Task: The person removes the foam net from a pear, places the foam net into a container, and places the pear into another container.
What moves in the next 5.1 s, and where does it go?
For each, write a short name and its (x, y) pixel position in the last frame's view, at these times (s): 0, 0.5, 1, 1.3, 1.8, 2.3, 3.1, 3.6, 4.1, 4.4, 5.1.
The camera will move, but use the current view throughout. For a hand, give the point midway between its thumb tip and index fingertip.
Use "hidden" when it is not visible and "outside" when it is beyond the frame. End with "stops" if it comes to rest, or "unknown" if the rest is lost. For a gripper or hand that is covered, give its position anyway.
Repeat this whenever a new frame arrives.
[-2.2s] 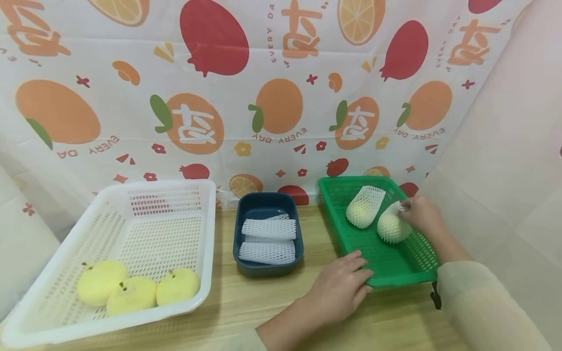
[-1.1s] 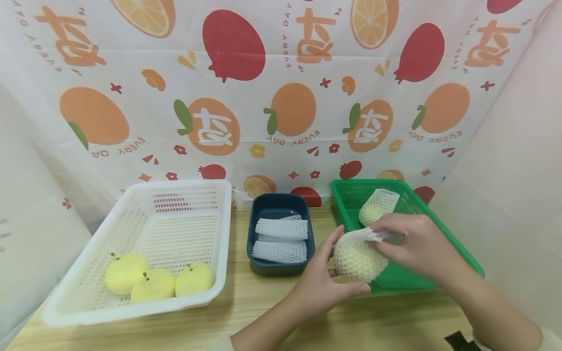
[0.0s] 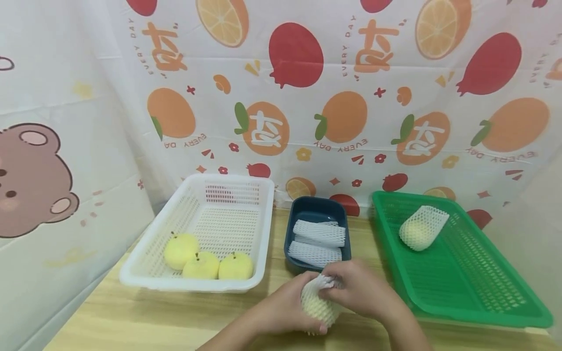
white foam net: (321, 296) (315, 298) (317, 302) (317, 302) (319, 301) (319, 300) (319, 297) (322, 290) (323, 285) (322, 279) (309, 269)
left hand: (312, 305) (307, 308) (308, 294) (307, 295) (309, 295) (305, 298) (305, 297) (303, 294) (307, 294) (305, 288) (299, 272)

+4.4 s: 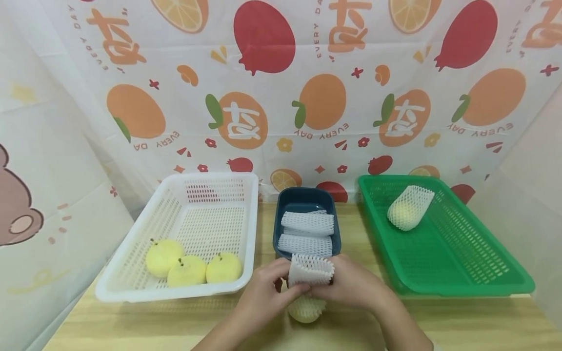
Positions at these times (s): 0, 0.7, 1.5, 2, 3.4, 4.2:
white foam net: (310, 274) (296, 265) (295, 263) (307, 248) (304, 231) (301, 223)
left hand: (293, 285) (285, 270) (274, 260) (301, 288) (303, 294) (303, 295)
right hand: (287, 286) (285, 286) (298, 263) (314, 240) (311, 214) (291, 232)

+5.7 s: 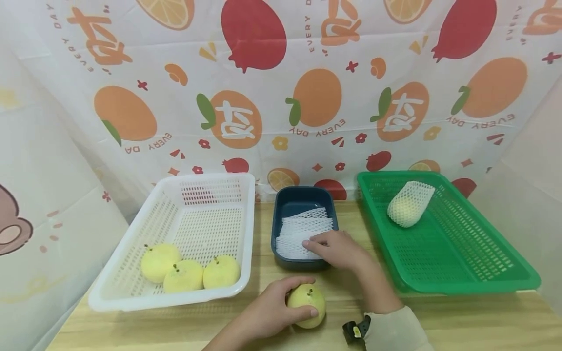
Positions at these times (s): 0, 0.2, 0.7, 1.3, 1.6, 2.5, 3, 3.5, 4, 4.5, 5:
yellow pear: (306, 305) (306, 305) (306, 304) (306, 304) (306, 300) (304, 282) (286, 255) (268, 242) (246, 234) (232, 233) (223, 227)
left hand: (302, 296) (301, 295) (300, 293) (300, 292) (299, 290) (294, 275) (269, 249) (254, 235) (235, 229) (221, 225) (215, 223)
right hand: (290, 246) (294, 238) (289, 270) (288, 292) (287, 286) (282, 264) (270, 252) (252, 241) (220, 234) (210, 233) (211, 241)

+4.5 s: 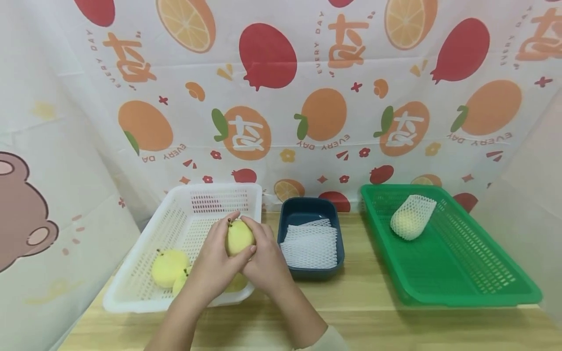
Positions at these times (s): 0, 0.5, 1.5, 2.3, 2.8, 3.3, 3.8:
yellow pear: (241, 239) (232, 233) (239, 251) (232, 252) stops
left hand: (232, 231) (225, 229) (230, 238) (296, 238) (300, 271) (298, 278) (298, 280)
right hand: (221, 238) (222, 245) (220, 261) (290, 231) (299, 235) (296, 243) (310, 226)

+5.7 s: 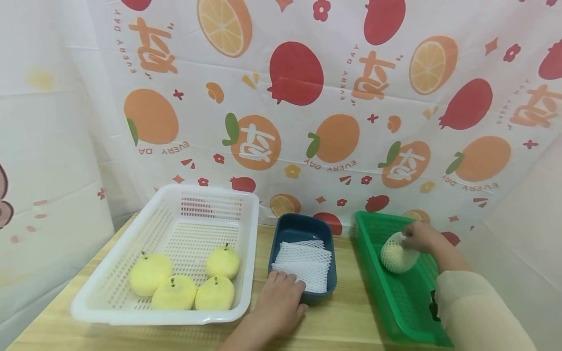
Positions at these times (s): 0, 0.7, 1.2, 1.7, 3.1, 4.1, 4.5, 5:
yellow pear: (397, 255) (405, 250) (343, 311) (315, 326) (307, 334) (309, 331) stops
white foam net: (400, 251) (413, 245) (350, 306) (320, 319) (313, 324) (314, 320) (315, 314) (316, 314)
left hand: (288, 302) (308, 282) (326, 296) (311, 312) (304, 312) (301, 307) (295, 307) (303, 307)
right hand: (392, 244) (402, 241) (342, 294) (306, 308) (302, 310) (302, 309) (305, 297) (302, 314)

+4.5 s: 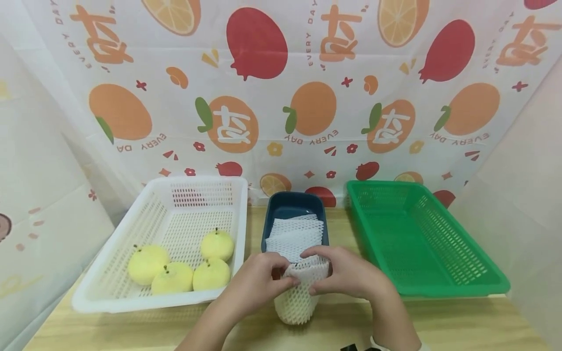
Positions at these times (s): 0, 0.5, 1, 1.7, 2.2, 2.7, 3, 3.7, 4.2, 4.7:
white foam net: (299, 289) (299, 288) (300, 277) (303, 261) (292, 260) (295, 234) (299, 237) (294, 242) stops
left hand: (279, 284) (286, 283) (283, 281) (286, 267) (282, 257) (262, 237) (262, 233) (276, 261) (276, 266) (276, 267)
right hand: (290, 274) (287, 290) (286, 274) (274, 266) (269, 272) (297, 239) (302, 232) (297, 237) (285, 235) (279, 248)

